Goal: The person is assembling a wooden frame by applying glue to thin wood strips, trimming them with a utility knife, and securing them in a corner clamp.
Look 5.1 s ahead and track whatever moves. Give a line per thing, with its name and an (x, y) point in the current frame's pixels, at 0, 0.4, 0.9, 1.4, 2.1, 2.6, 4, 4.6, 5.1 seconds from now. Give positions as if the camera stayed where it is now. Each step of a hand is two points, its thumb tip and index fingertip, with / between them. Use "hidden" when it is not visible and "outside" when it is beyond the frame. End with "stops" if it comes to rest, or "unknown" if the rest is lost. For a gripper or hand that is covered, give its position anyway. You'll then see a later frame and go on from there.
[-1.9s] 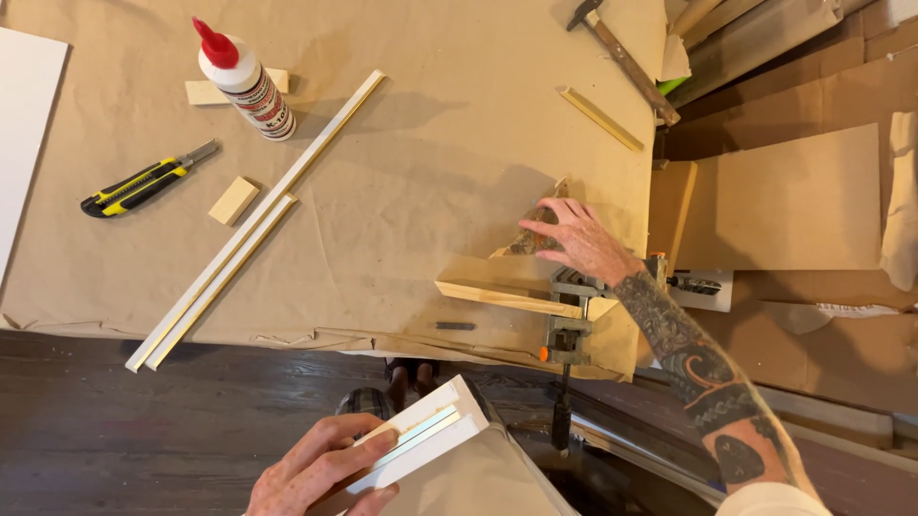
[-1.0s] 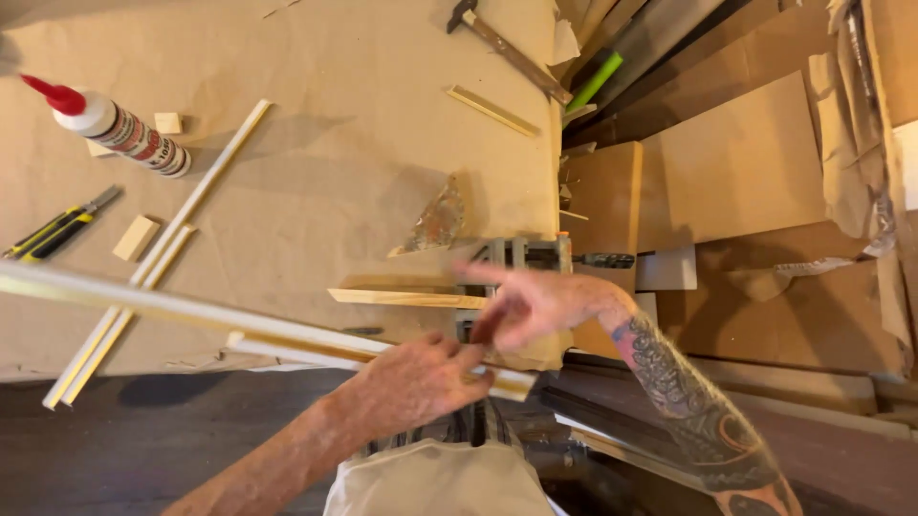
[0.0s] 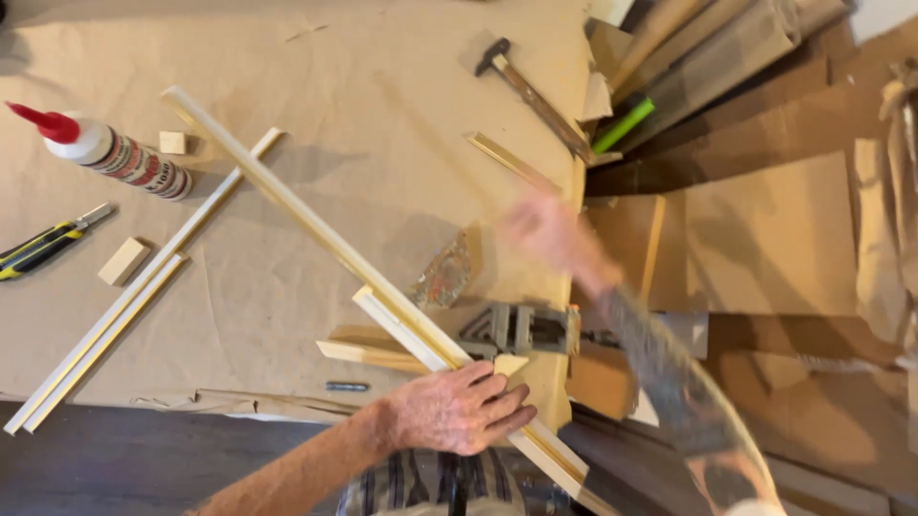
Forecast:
long white and gold frame strip: (366, 280) (279, 278) (344, 271) (497, 202) (520, 193) (521, 189) (527, 167) stops
short white and gold frame strip: (459, 383) (394, 373) (430, 368) (463, 366) (404, 353) (398, 351) (412, 354) stops
wooden-handled hammer: (538, 103) (520, 99) (350, 179) stops
small gold moulding offcut: (511, 162) (511, 162) (511, 162) (511, 162) (511, 162) (511, 162) (525, 165) (514, 97) (515, 82)
left hand: (513, 422)/(534, 408) (458, 412)/(463, 398) (488, 409)/(487, 394) (493, 387)/(522, 368) (442, 371)/(436, 343) (442, 387)/(436, 349) (497, 151)/(499, 147) (465, 103)/(477, 82) (467, 97)/(478, 82)
right hand: (517, 234)/(500, 220) (545, 154)/(565, 103) (357, 256)/(372, 241) (509, 215)/(519, 158) (516, 185)/(550, 141) (514, 189)/(543, 150) (516, 220)/(541, 184) stops

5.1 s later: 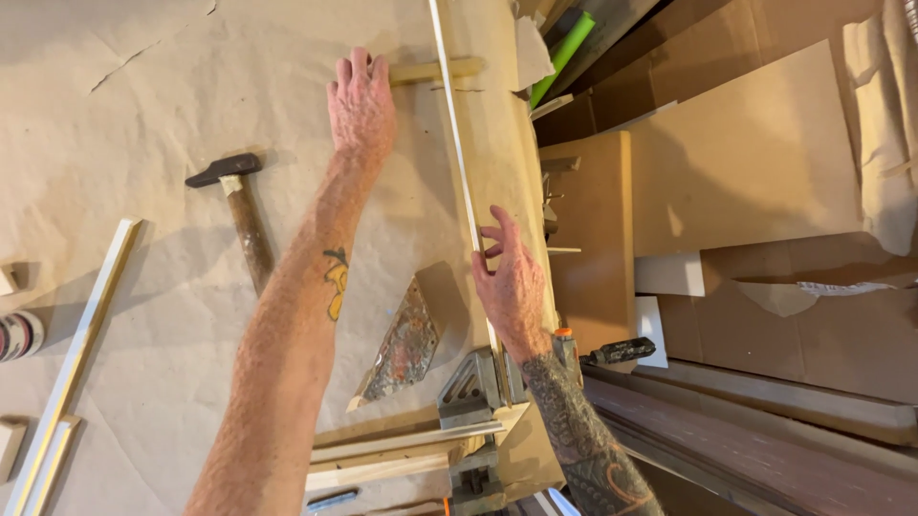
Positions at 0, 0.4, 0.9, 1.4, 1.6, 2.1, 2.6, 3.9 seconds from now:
long white and gold frame strip: (466, 193) (470, 215) (474, 236) (476, 251) (475, 256) (476, 261) (484, 305) (484, 305)
paint-stained triangular metal plate: (402, 348) (403, 348) (458, 379) (470, 389) stops
left hand: (369, 99)/(377, 76) (411, 341)/(392, 312) (446, 395)/(445, 350) (466, 409)/(466, 357) (468, 411)/(465, 359) (467, 417)/(459, 362) outside/(369, 457) outside
right hand: (476, 253)/(492, 209) (476, 260)/(504, 214) (482, 270)/(507, 223) (481, 273)/(504, 227) (480, 274)/(504, 226) (480, 276)/(503, 229) (555, 480)/(487, 464) outside

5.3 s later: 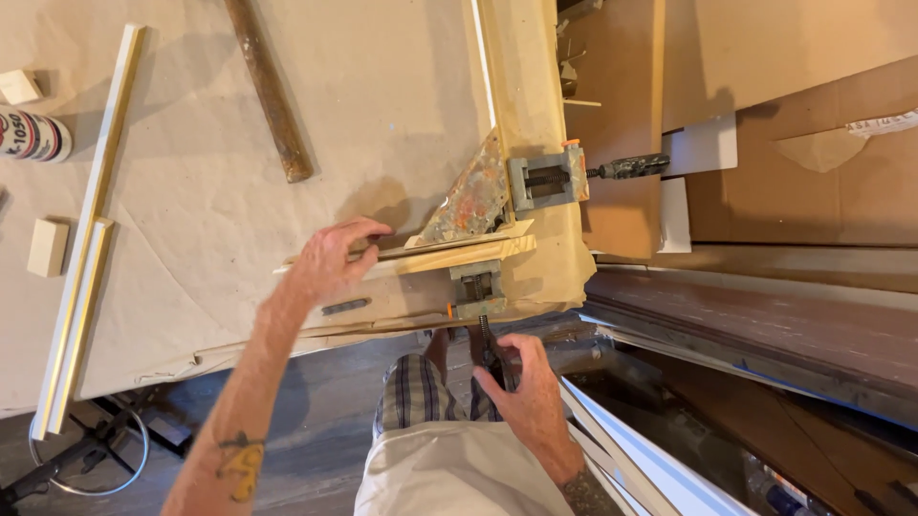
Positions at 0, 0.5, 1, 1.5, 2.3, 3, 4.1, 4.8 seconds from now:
left hand: (372, 247)/(390, 231) (369, 249)/(394, 246) (460, 268)/(491, 256) (454, 264)/(491, 255) (458, 261)/(491, 257) stops
right hand: (479, 371)/(499, 346) (490, 362)/(505, 336) (482, 388)/(500, 366) (501, 378)/(496, 363) (493, 364)/(473, 369) (495, 371)/(476, 380) (504, 359)/(469, 368) (501, 360)/(464, 366)

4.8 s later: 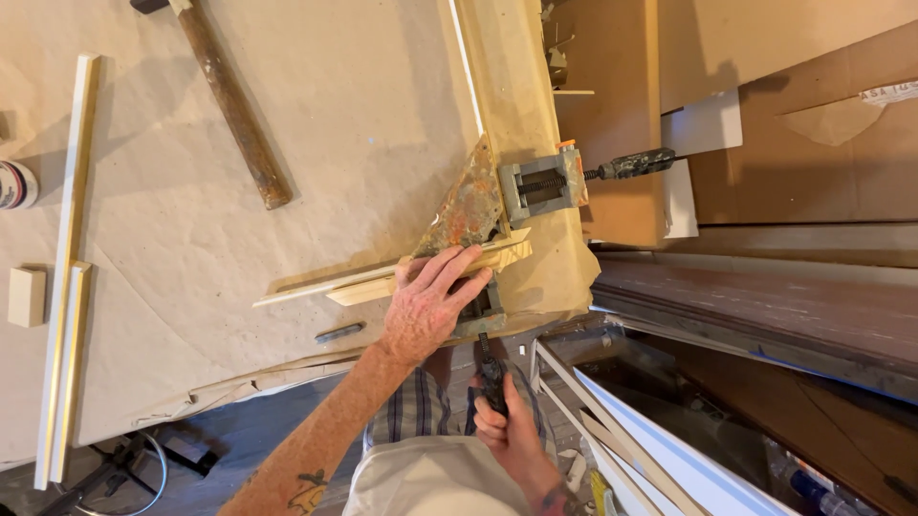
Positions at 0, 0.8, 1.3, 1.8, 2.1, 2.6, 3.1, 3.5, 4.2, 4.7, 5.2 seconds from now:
long white and gold frame strip: (469, 79) (469, 79) (469, 79) (469, 56) (474, 65) (481, 65) (482, 53) stops
paint-stained triangular metal plate: (469, 205) (469, 205) (475, 181) (478, 177) (480, 178) (484, 178) (485, 172) (486, 171) (488, 168) (487, 170) (484, 175)
left hand: (447, 279)/(485, 273) (452, 285)/(484, 273) (499, 274)/(509, 218) (502, 274)/(500, 222) (505, 274)/(503, 219) (507, 274)/(505, 225) (512, 260)/(509, 222) stops
right hand: (506, 376)/(469, 385) (468, 378)/(503, 387) (535, 152)/(533, 152) (474, 71)/(485, 52) (477, 78)/(490, 61) (478, 79)/(489, 63) (646, 170)/(640, 147) (646, 161)/(636, 148) (636, 142)/(657, 166) (637, 142)/(649, 172) (647, 172)/(636, 152)

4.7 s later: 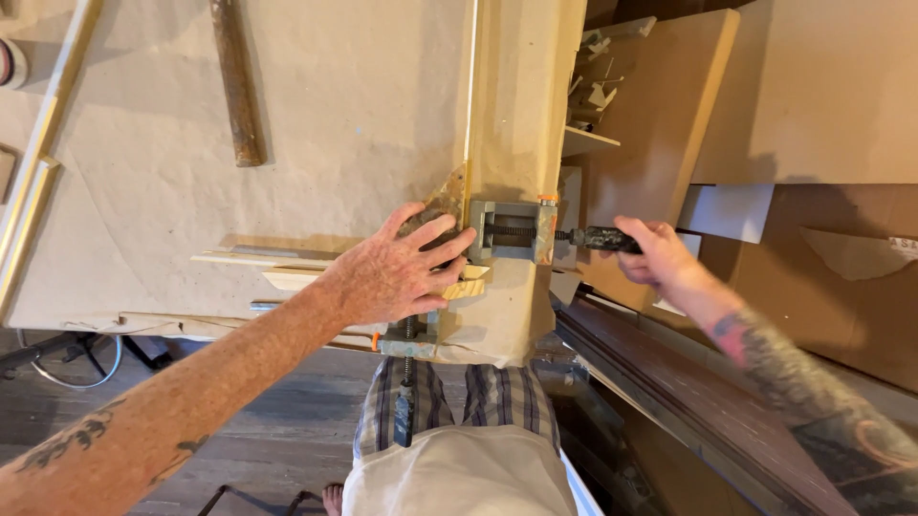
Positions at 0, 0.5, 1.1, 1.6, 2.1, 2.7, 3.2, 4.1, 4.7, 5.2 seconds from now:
black clamp screw handle: (403, 416) (403, 416) (403, 416) (403, 416) (403, 416) (403, 416) (403, 416) (394, 420) (402, 397) (407, 407)
black clamp screw handle: (614, 239) (616, 238) (604, 234) (607, 228) (607, 228) (610, 230) (606, 235) (595, 236) stops
left hand: (446, 300)/(453, 263) (443, 304)/(450, 265) (442, 304)/(450, 267) (441, 306)/(445, 268) (440, 303)/(443, 266) (443, 304)/(445, 269) (464, 309)/(471, 267) (402, 309)/(416, 292) (408, 299)/(436, 256) (408, 299)/(435, 251)
right hand: (620, 220)/(622, 254) (622, 252)/(620, 228) (590, 256)/(592, 227) (589, 239)/(607, 236) (596, 239)/(605, 230) (587, 240)/(606, 248) (584, 259)/(593, 202) (378, 390)/(381, 414) (382, 380)/(398, 411) (403, 401)/(412, 376)

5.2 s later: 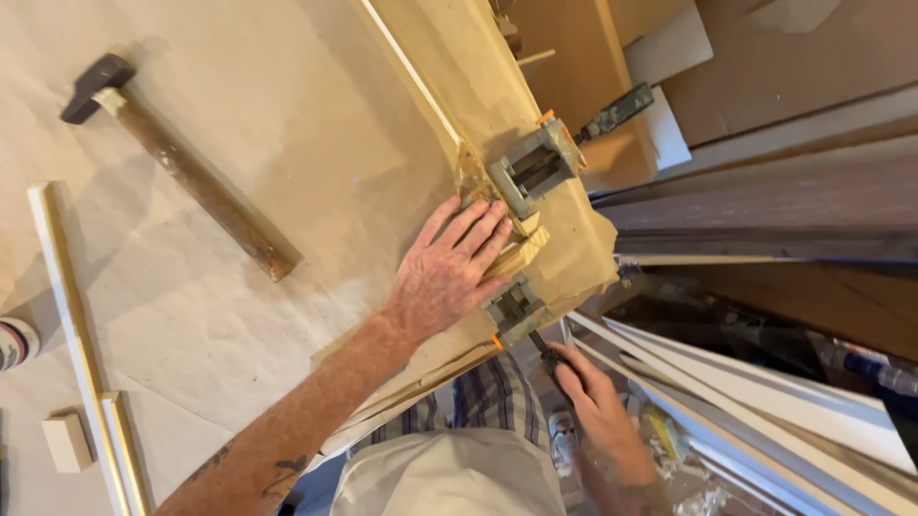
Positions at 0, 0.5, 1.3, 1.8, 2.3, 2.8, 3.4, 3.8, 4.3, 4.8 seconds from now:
short white and gold frame strip: (380, 324) (380, 324) (428, 304) (426, 305) (429, 307) (436, 304) (455, 299) stops
paint-stained triangular metal plate: (470, 183) (479, 219) stops
mitred pine spacer board: (516, 257) (516, 257) (516, 257) (516, 257) (516, 257) (468, 301) stops
black clamp screw handle: (562, 373) hidden hidden (568, 383) (577, 381) (588, 379) stops
left hand: (512, 277)/(508, 221) (422, 290)/(419, 248) (414, 322)/(420, 304) (410, 321)/(419, 311) (414, 321)/(423, 314) (420, 327)/(426, 307) (423, 319)/(430, 298) (411, 328)/(418, 302) (412, 327)/(417, 302) (413, 319)/(423, 302)
right hand: (558, 369)/(543, 347) (476, 326)/(540, 256) (493, 323)/(554, 253) (570, 381)/(557, 375) (489, 336)/(558, 269) (488, 301)/(529, 256) (493, 300)/(523, 262) stops

